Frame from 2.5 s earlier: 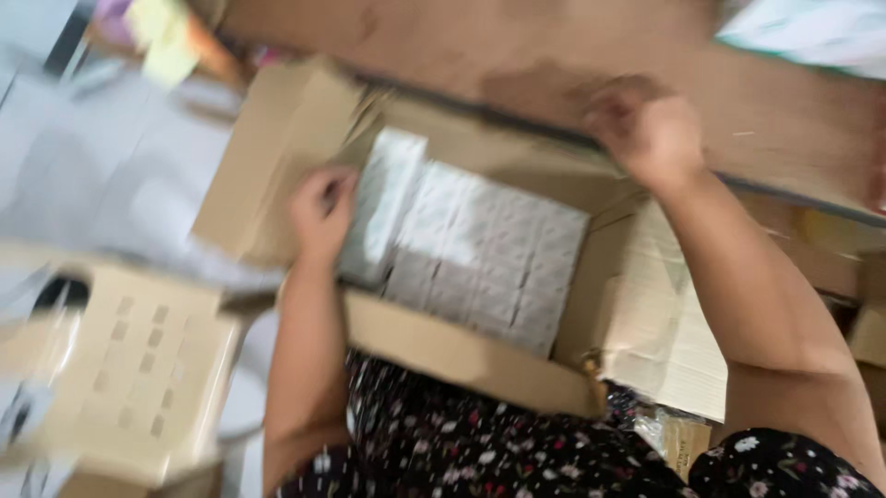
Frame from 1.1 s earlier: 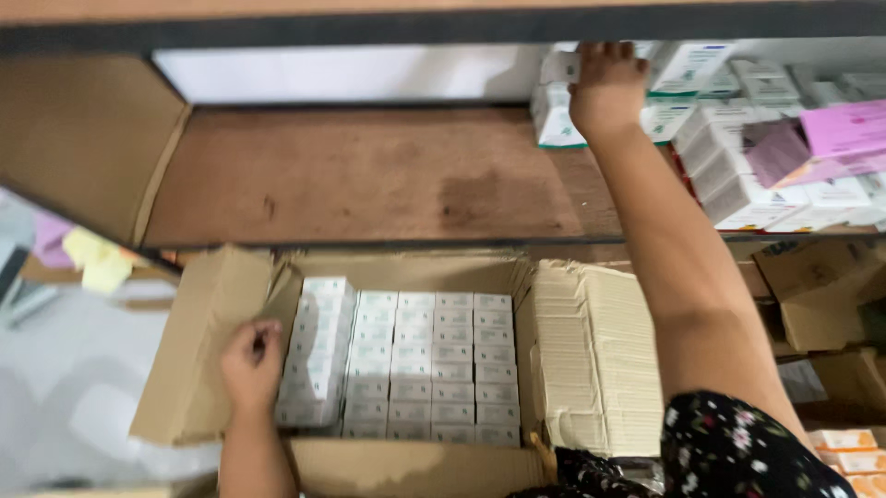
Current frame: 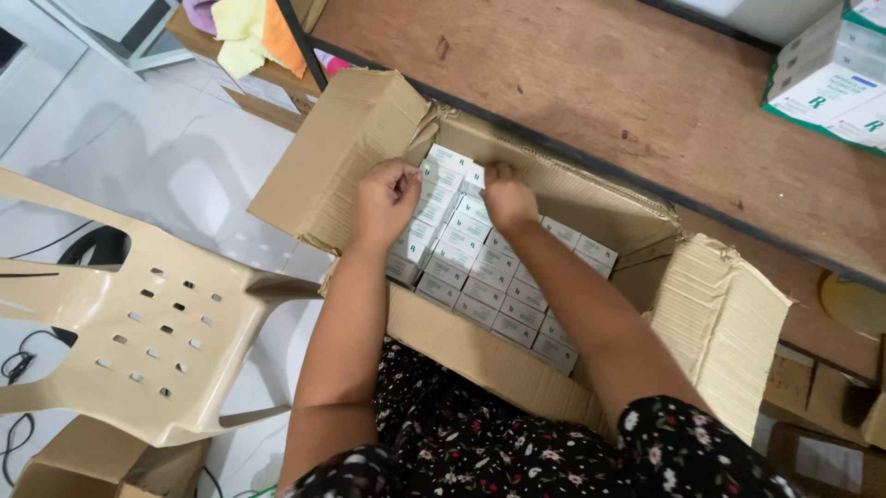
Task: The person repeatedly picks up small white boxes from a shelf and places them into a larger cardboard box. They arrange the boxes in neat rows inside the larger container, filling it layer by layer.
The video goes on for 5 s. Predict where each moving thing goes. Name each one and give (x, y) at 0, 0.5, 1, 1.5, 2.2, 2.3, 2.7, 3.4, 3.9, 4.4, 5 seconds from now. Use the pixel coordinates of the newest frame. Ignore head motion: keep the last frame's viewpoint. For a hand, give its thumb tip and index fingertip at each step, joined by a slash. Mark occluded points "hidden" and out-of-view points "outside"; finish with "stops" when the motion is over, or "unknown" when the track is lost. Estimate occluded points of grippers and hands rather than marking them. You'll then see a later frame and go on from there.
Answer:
small white box with green print: (475, 176) (496, 165) stops
small white box with green print: (810, 80) (810, 80) (810, 80) (805, 90) (468, 193) (467, 192) (505, 179) stops
left hand: (417, 178)/(416, 176) (421, 176)/(422, 170) (421, 168)/(423, 164) (425, 165)/(424, 163) (421, 170)/(419, 166) (420, 172)/(418, 169) (427, 167)/(428, 160) outside outside outside (580, 163)/(595, 121)
right hand: (481, 195)/(491, 167) (540, 175)/(547, 135) (860, 124)/outside (802, 117)/(847, 86) (474, 209)/(486, 182) (469, 208)/(484, 176) (562, 158)/(585, 141) (859, 177)/(867, 180) (870, 187)/(884, 194) (877, 180)/(883, 192) (832, 181)/(836, 188)

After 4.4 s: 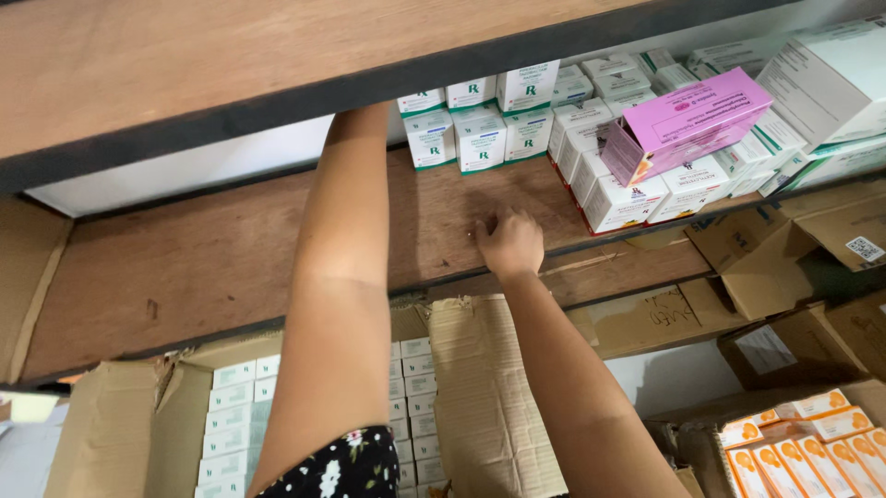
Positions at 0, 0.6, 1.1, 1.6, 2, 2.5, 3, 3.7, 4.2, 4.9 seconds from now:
small white box with green print: hidden (281, 343) (286, 408) (285, 399) (281, 404) (276, 411) stops
small white box with green print: (421, 101) (421, 101) (421, 101) (421, 101) (421, 101) (436, 100) (400, 93) (289, 430) (290, 413) (269, 434)
left hand: (405, 47)/(384, 17) (269, 370)/(252, 338) (270, 431)/(295, 414) (283, 436)/(301, 411) (392, 203)/(390, 175) (421, 100)/(415, 79) (392, 105)/(379, 92) (278, 454)/(313, 438) (298, 445)/(316, 412) unknown

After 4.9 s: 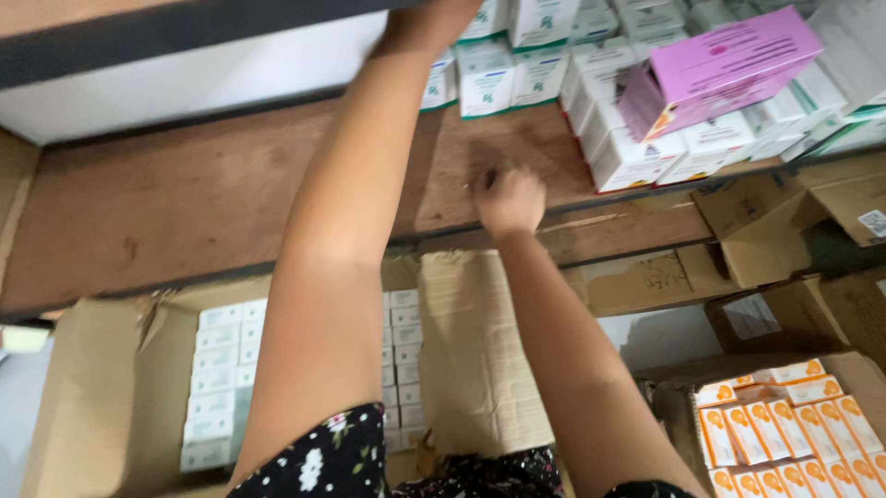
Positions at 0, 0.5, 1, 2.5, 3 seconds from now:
right hand: (486, 173)/(498, 176) (481, 179)/(493, 170) (484, 175)/(495, 166) (272, 466)/(255, 413) (279, 467)/(262, 411)

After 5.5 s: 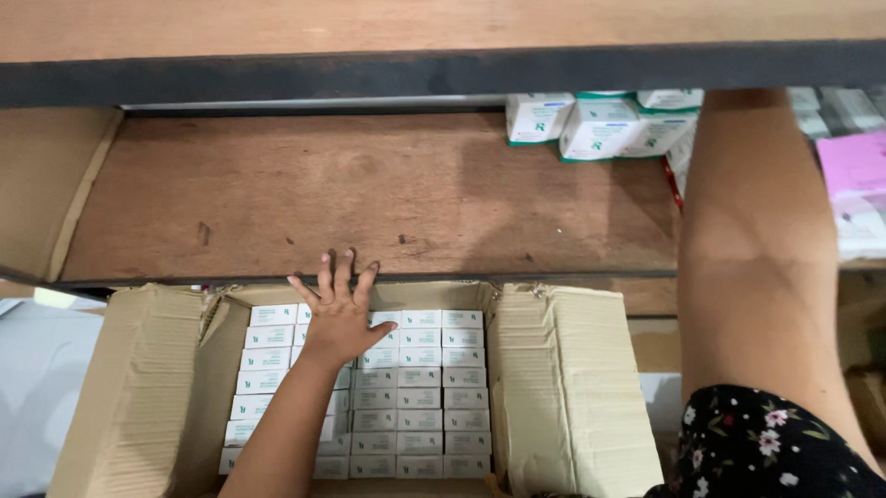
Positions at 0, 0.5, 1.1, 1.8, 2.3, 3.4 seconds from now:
small white box with green print: hidden (623, 130) (290, 388) (299, 464) (286, 464) (278, 456)
left hand: (395, 330)/(373, 263) (399, 340)/(379, 260) (314, 431)/(262, 355) outside outside outside

